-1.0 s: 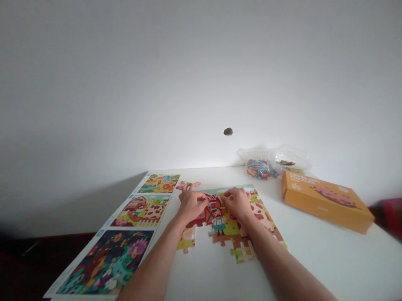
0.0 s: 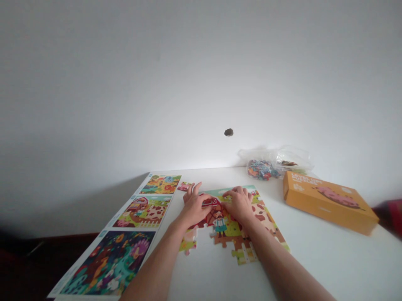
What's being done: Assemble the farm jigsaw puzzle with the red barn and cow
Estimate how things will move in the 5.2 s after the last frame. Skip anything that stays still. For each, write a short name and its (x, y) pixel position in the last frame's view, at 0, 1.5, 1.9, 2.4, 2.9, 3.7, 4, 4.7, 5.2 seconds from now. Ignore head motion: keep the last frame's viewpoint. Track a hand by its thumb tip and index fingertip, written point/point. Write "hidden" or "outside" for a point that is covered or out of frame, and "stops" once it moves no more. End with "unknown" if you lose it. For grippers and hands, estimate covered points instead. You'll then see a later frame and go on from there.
red barn window puzzle piece: (214, 201) (214, 187) stops
partly assembled farm jigsaw puzzle: (231, 221) (230, 218) (231, 216) (231, 215) (231, 215) (224, 201) stops
green and brown puzzle piece: hidden hidden hidden hidden hidden (200, 191) (215, 217) (215, 222) (214, 222)
left hand: (210, 205)/(213, 199) (211, 217)/(214, 202) (213, 214)/(217, 199) (222, 216)/(223, 193) (209, 195)/(214, 188) (204, 189)/(205, 186) (214, 210)/(214, 209) (215, 236)/(220, 220) (215, 239)/(221, 221)
right hand: (223, 202)/(224, 196) (239, 199)/(242, 190) (239, 192)/(237, 193) (228, 196)/(228, 199) (233, 211)/(221, 195) (236, 200)/(226, 186) (241, 200)/(232, 187) (239, 200)/(231, 188) (237, 199)/(231, 190)

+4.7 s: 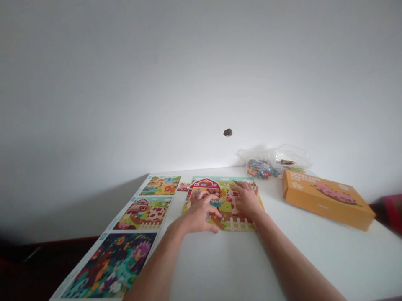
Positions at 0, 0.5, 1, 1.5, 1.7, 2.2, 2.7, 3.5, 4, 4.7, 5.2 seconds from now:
green and brown puzzle piece: (215, 222) (215, 222) (213, 220) (195, 207) (201, 211) (201, 214) (201, 216) stops
left hand: (217, 235)/(221, 220) (216, 238)/(222, 220) (214, 230)/(225, 210) (196, 216)/(202, 197) (202, 221)/(209, 200) (191, 204)/(198, 200) (191, 209)/(199, 202) (192, 206)/(199, 206) (195, 216)/(200, 210) (195, 211)/(200, 208) (185, 199)/(188, 191)
right hand: (240, 199)/(231, 188) (237, 198)/(231, 189) (236, 199)/(228, 193) (241, 203)/(229, 197) (240, 202)/(229, 197) (227, 214)/(217, 206) (209, 223)/(202, 216) (211, 221)/(204, 215) (211, 217)/(205, 201) (216, 216)/(208, 210) (237, 196)/(232, 189)

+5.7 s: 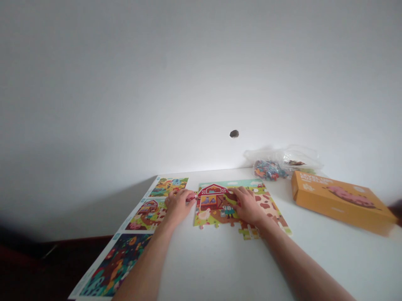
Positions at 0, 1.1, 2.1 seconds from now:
left hand: (193, 200)/(195, 194) (192, 194)/(189, 187) (196, 190)/(197, 187)

